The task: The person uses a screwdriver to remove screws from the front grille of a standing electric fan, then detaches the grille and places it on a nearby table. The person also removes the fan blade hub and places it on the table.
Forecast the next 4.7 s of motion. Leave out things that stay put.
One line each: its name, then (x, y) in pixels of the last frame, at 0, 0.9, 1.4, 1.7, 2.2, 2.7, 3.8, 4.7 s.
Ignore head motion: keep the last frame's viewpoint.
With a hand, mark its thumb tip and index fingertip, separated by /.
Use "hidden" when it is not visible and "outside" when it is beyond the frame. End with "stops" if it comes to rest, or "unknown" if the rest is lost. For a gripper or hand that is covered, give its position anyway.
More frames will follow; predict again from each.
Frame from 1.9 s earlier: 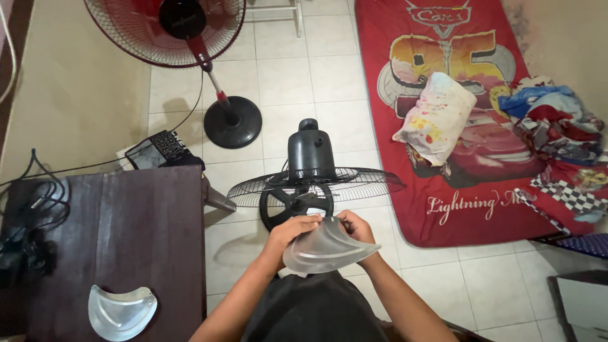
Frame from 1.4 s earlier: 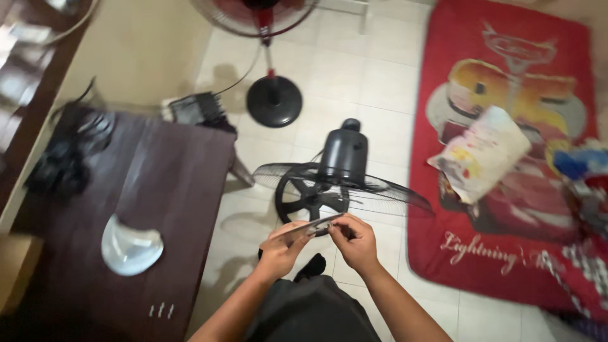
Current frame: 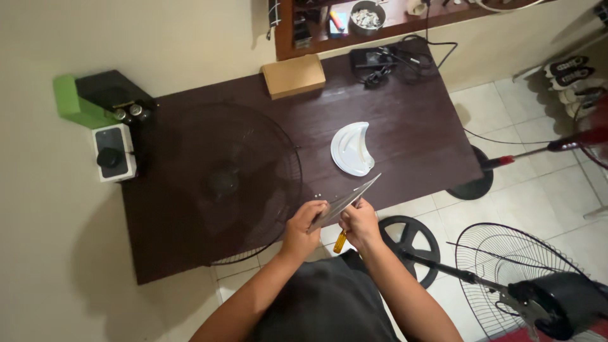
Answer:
yellow-handled screwdriver: (341, 239) (347, 199) hidden hidden hidden hidden hidden (515, 287)
crescent-shaped metal fan blade: (342, 203) (324, 169) (302, 186) (301, 189) (294, 181) (355, 157) (353, 152) (360, 114)
left hand: (321, 215)/(324, 206) (308, 180)/(306, 175) (297, 191)/(292, 189) (297, 196)/(292, 196) (302, 185)/(297, 186) (357, 154)/(348, 150) (358, 150)/(346, 144) (479, 258)/(481, 257)
right hand: (341, 201)/(346, 203) (331, 173)/(335, 171) (322, 181)/(323, 177) (317, 179)/(321, 176) (324, 171)/(325, 169) (382, 149)/(383, 148) (391, 139)/(393, 135) (514, 288)/(512, 282)

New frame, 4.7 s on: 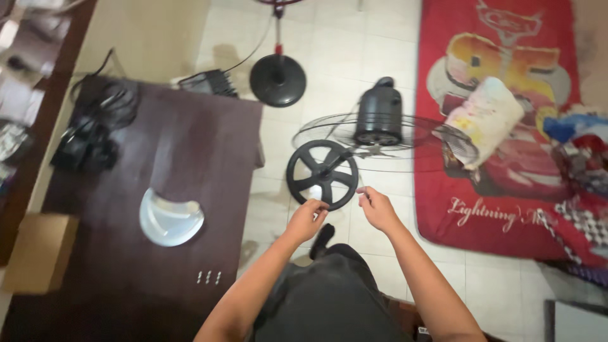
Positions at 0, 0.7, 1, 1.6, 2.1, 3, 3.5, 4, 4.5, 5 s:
yellow-handled screwdriver: (362, 192) (409, 147) (396, 133) (382, 130) (394, 102) (383, 114) (382, 115) (376, 112) (369, 110) (372, 114)
three-armed metal blade hub: (374, 152) (374, 152) (357, 132) (348, 124) stops
left hand: (325, 213)/(326, 208) (369, 147)/(372, 134) (354, 131)/(347, 116) (346, 118)/(343, 111) (349, 118)/(346, 109) (348, 120)/(353, 110) stops
right hand: (362, 195)/(357, 190) (408, 151)/(401, 141) (395, 137)/(390, 129) (384, 137)/(381, 129) (395, 105)/(396, 103) (379, 110)/(388, 110) (379, 112)/(387, 112) (377, 108)/(384, 112) (370, 115)/(379, 110) (374, 114)/(390, 110)

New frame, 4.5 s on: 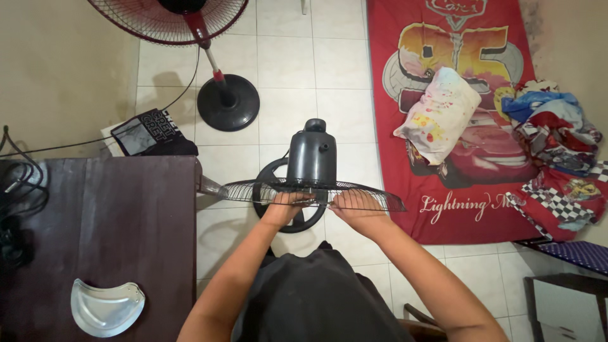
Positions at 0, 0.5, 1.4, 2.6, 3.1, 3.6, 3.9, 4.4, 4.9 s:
yellow-handled screwdriver: (332, 203) (335, 202) (338, 200) (335, 201) (339, 205) (343, 214) (305, 231) (226, 321) (160, 340)
three-armed metal blade hub: (307, 201) (309, 201) (309, 201) (308, 203) (310, 207) (315, 237) (275, 270) outside outside
left hand: (309, 205)/(312, 195) (311, 205)/(314, 195) (311, 204)/(314, 194) (310, 205)/(314, 194) (309, 209)/(312, 198) (304, 242)/(304, 229) (279, 266)/(272, 269) outside outside
right hand: (334, 210)/(341, 202) (337, 203)/(353, 193) (338, 204)/(347, 195) (337, 206)/(340, 191) (341, 208)/(342, 202) (348, 212)/(348, 210) (313, 224)/(306, 226) (227, 332)/(218, 328) outside

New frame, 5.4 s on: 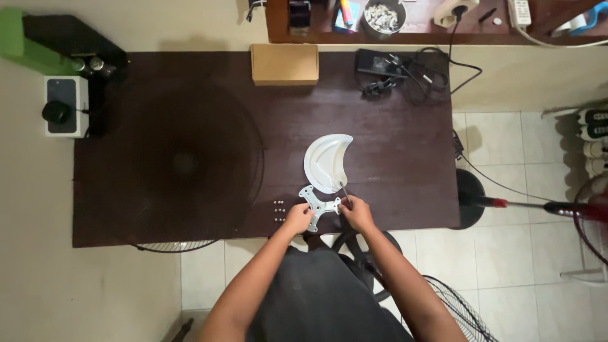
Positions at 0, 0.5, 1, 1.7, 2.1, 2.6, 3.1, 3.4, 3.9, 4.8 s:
yellow-handled screwdriver: (346, 196) (348, 195) (386, 232) outside outside outside outside outside outside outside
three-armed metal blade hub: (319, 207) (320, 204) (382, 230) outside stops
left hand: (314, 211)/(311, 209) (314, 211)/(309, 202) (348, 225)/(349, 219) (454, 334)/(459, 329) (532, 332)/(563, 329) (526, 312)/(538, 316) (531, 309)/(541, 313) (529, 312)/(537, 313) (530, 314)/(534, 313) (539, 314)/(540, 313)
right hand: (340, 207)/(343, 203) (341, 205)/(344, 202) (377, 233)/(378, 232) outside outside outside outside outside outside outside

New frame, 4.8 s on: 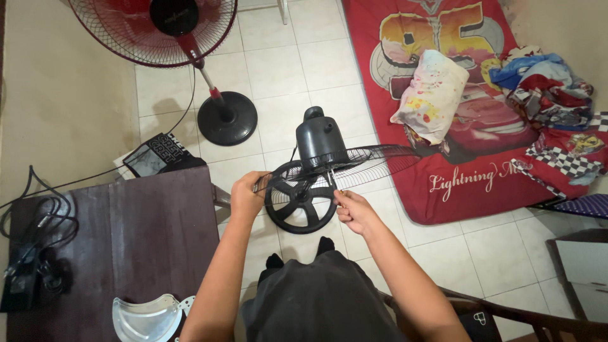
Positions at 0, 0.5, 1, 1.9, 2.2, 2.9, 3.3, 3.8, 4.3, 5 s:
left hand: (269, 175)/(268, 173) (268, 176)/(267, 171) (268, 180)/(257, 164) (327, 171)/(332, 170) (326, 170)/(330, 168) (325, 166)/(329, 165) (326, 166)/(331, 166) (329, 165)/(329, 166) (325, 169)/(325, 168) (317, 170)/(321, 170)
right hand: (338, 190)/(338, 196) (338, 196)/(340, 199) (337, 194)/(333, 199) (341, 192)/(343, 199) (343, 195)/(338, 198) (342, 192)/(335, 197) (337, 195)/(339, 196) (338, 194)/(335, 196) (335, 199)/(337, 202) (331, 200)/(336, 203)

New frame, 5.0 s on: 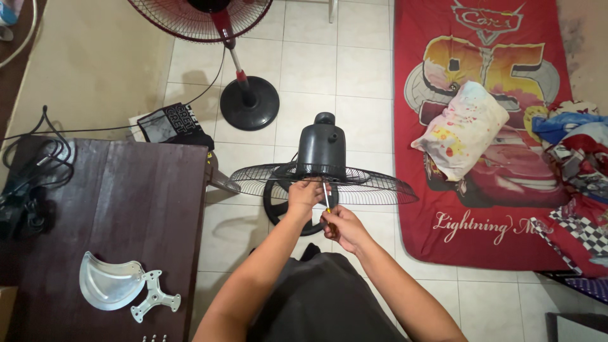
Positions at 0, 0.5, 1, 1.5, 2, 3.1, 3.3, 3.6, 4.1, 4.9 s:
yellow-handled screwdriver: (329, 211) (329, 212) (330, 214) (327, 214) (327, 218) (281, 261) (253, 300) outside (201, 321) (191, 287)
three-armed metal blade hub: (155, 296) (155, 296) (155, 296) (155, 296) (155, 296) (155, 296) (155, 296) (155, 296) (155, 296) outside
left hand: (318, 179)/(323, 179) (318, 183)/(323, 181) (320, 182)/(323, 181) (318, 182)/(326, 180) (326, 181)/(327, 181) (273, 268)/(274, 267) (251, 306)/(252, 303) outside outside (189, 329)/(183, 329)
right hand: (325, 212)/(329, 216) (325, 215)/(329, 217) (328, 211)/(328, 214) (330, 212)/(325, 214) (326, 213)/(326, 216) (272, 269)/(268, 267) (248, 310)/(245, 307) outside outside/(205, 338) (197, 308)/(196, 305)

